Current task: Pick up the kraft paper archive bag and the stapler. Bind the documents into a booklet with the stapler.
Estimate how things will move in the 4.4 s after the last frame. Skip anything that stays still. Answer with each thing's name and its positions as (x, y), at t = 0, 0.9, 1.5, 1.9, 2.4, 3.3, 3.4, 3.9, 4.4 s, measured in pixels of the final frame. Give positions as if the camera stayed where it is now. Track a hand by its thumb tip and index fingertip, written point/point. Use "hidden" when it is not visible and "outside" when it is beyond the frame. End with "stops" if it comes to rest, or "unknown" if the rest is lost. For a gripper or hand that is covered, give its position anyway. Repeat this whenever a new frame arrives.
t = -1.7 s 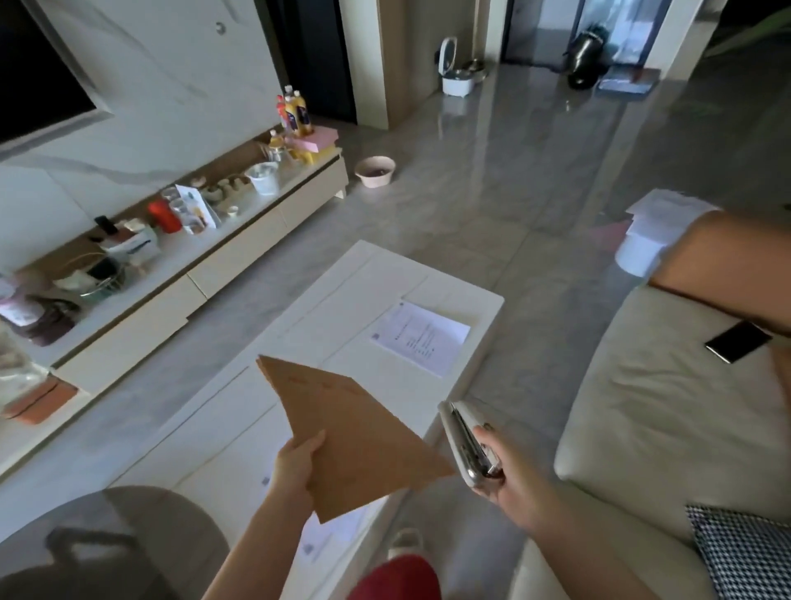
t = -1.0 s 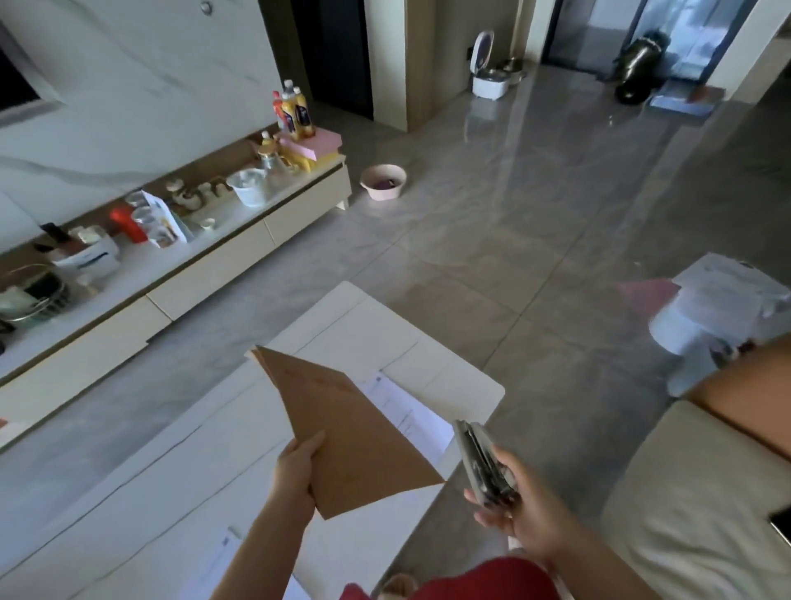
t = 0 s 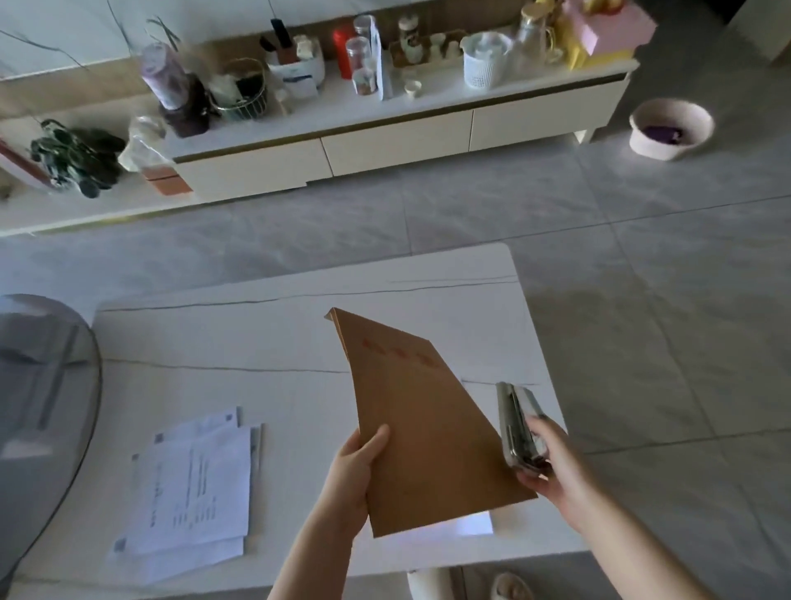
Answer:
kraft paper archive bag: (423, 427) (447, 359) (463, 348) stops
white and silver stapler: (523, 428) (491, 364) (496, 369) stops
white printed document stack: (445, 526) (445, 526) (445, 526) (433, 471) (402, 457) (391, 447) (391, 444) (413, 422) (414, 419)
left hand: (390, 427)/(395, 422) (431, 386)/(433, 383) (387, 436)/(381, 424) (386, 454)/(370, 442) (363, 475)/(357, 473) (341, 563)/(335, 544) (342, 551)/(334, 534) (368, 501)/(360, 500) (370, 485)/(369, 486)
right hand: (521, 421)/(512, 424) (490, 367)/(497, 357) (488, 416)/(499, 402) (470, 448)/(474, 433) (437, 462)/(434, 444) (419, 525)/(439, 459) (427, 515)/(429, 497) (444, 481)/(448, 464) (448, 469)/(445, 465)

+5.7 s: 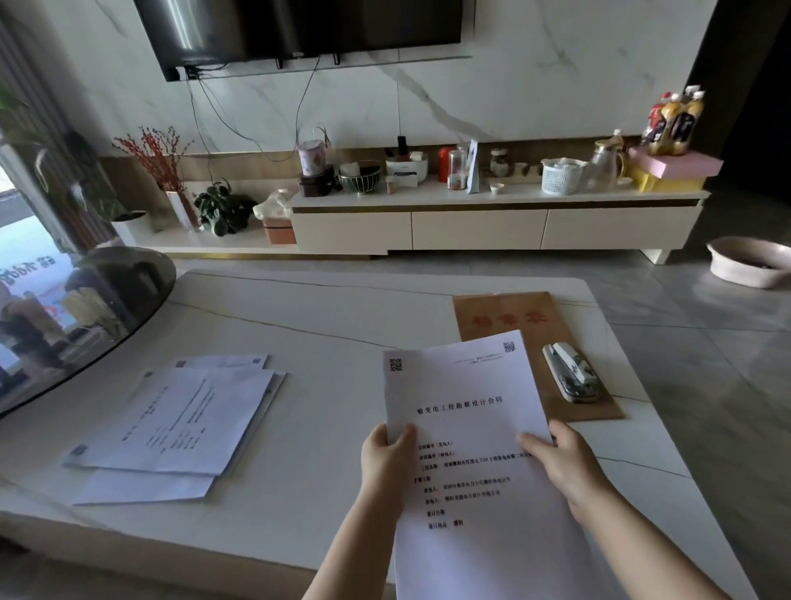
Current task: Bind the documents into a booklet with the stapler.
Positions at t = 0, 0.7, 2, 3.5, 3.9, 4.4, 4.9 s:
white and silver stapler: (571, 371) (558, 369) (502, 311) (466, 313) (469, 314) (454, 332) (440, 349)
white printed document stack: (476, 470) (477, 464) (474, 441) (481, 448) (470, 450) (444, 457) (451, 469)
left hand: (410, 430)/(414, 439) (418, 419)/(423, 436) (421, 406)/(422, 426) (437, 403)/(438, 428) (440, 402)/(439, 428) (451, 377)/(441, 367) (456, 379)/(444, 390)
right hand: (514, 435)/(526, 445) (547, 359)/(550, 348) (502, 314)/(501, 299) (443, 297)/(448, 302) (447, 294)/(447, 305) (445, 278)/(434, 311) (431, 292)/(426, 330)

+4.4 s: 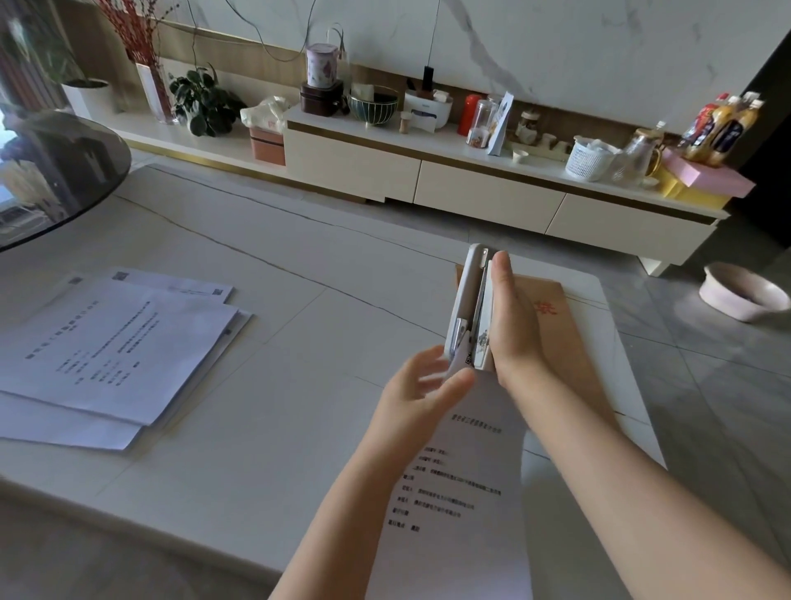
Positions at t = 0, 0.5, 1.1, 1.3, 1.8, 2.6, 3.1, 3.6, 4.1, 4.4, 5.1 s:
white and silver stapler: (472, 312) (451, 328) (458, 333) (476, 325) (513, 342) (487, 446) (504, 441) (504, 441) hidden hidden hidden
white printed document stack: (455, 480) (463, 499) (466, 509) (473, 500) (490, 501) (473, 520) stops
white printed document stack with subtitle: (114, 346) (114, 346) (114, 346) (114, 346) (114, 346) (114, 346) (114, 346) (114, 346) (114, 346) (116, 354) (128, 325)
left hand: (472, 371)/(459, 355) (479, 377)/(459, 386) (482, 384)/(461, 356) (455, 418)/(447, 430) (434, 427)/(437, 438) (384, 448)/(380, 426) (112, 525)/(139, 493) outside (143, 337)/(141, 317) (162, 344)/(145, 318) (131, 339)/(106, 315)
right hand: (498, 245)/(459, 282) (472, 259)/(444, 304) (483, 272)/(467, 313) (491, 267)/(477, 321) (501, 321)/(511, 328) (475, 439)/(482, 416) (232, 500)/(253, 452) (102, 434)/(122, 406) (210, 316)/(216, 298) (205, 314)/(216, 291) (211, 308)/(215, 299)

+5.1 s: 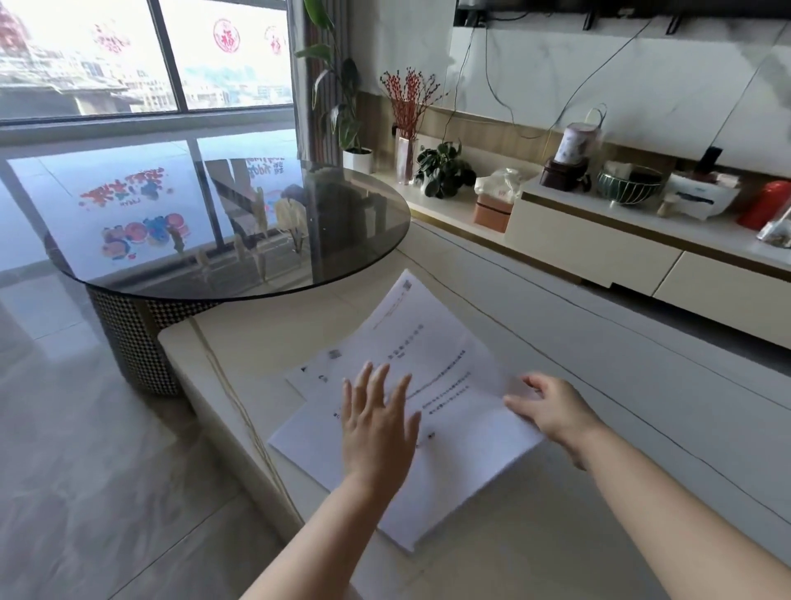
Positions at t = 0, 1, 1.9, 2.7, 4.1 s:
white printed document stack with subtitle: (426, 396) outside outside outside outside
left hand: (423, 411)/(406, 376) outside outside outside outside
right hand: (504, 400)/(505, 389) outside outside outside outside

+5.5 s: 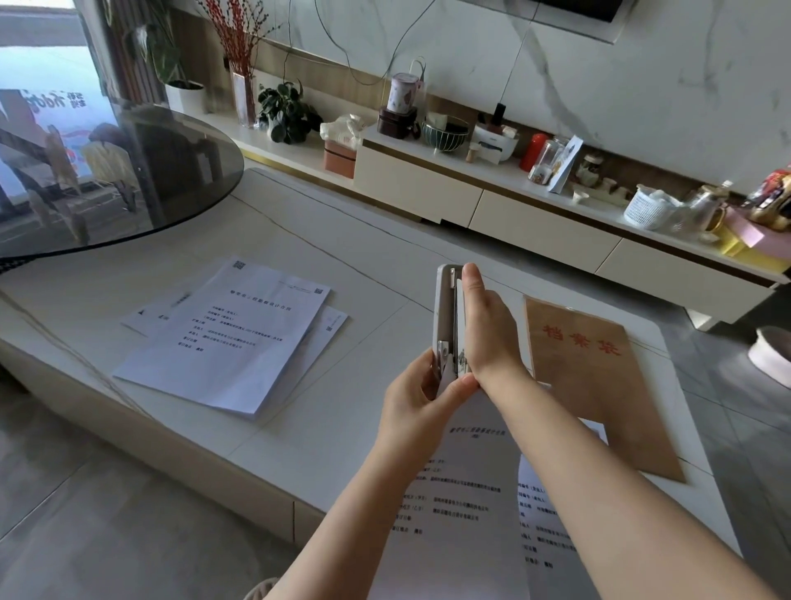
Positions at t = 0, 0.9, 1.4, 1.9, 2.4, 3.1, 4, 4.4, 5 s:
white and silver stapler: (451, 324) (488, 315) (526, 392) (555, 425) (644, 496) hidden hidden hidden hidden
white printed document stack with subtitle: (460, 495) (453, 491) (419, 456) (445, 465) (524, 507) (527, 439) stops
white printed document stack: (229, 334) (229, 334) (229, 334) (229, 334) (229, 334) (229, 334) (231, 333) (228, 328) (276, 326)
left hand: (477, 370)/(453, 390) (443, 405)/(447, 416) (381, 375)/(384, 380) (410, 390)/(409, 392) (495, 482)/(482, 433) (456, 456)/(449, 435) (204, 371)/(198, 345) (206, 371)/(194, 344) (197, 348)/(161, 322)
right hand: (479, 265)/(461, 301) (477, 283)/(491, 302) (502, 361)/(499, 383) (524, 389)/(522, 400) (597, 460)/(600, 464) (524, 437)/(532, 421) (277, 363)/(281, 358) (265, 346)/(271, 340) (326, 366)/(317, 344)

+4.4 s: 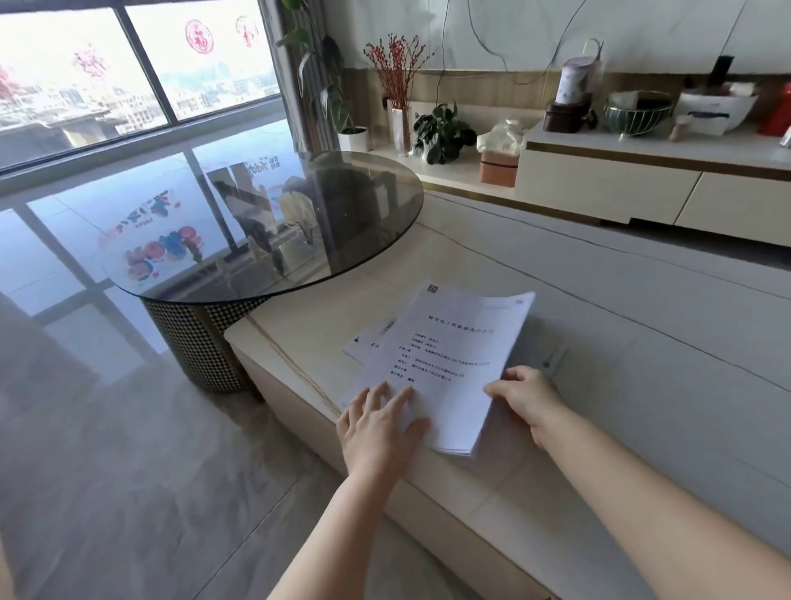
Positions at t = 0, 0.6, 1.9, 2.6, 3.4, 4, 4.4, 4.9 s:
white printed document stack: (442, 365) (506, 367) (467, 379) (531, 345) outside outside outside outside
left hand: (426, 412)/(409, 380) (425, 391)/(386, 359) (394, 357)/(392, 358) (455, 319)/(462, 302) (710, 404)/(691, 426) (769, 422)/(760, 415) (786, 421)/(756, 418) (733, 423)/(720, 446)
right hand: (484, 387)/(489, 380) (573, 422)/(558, 392) (516, 387)/(523, 377) (574, 408)/(579, 384) outside outside outside outside

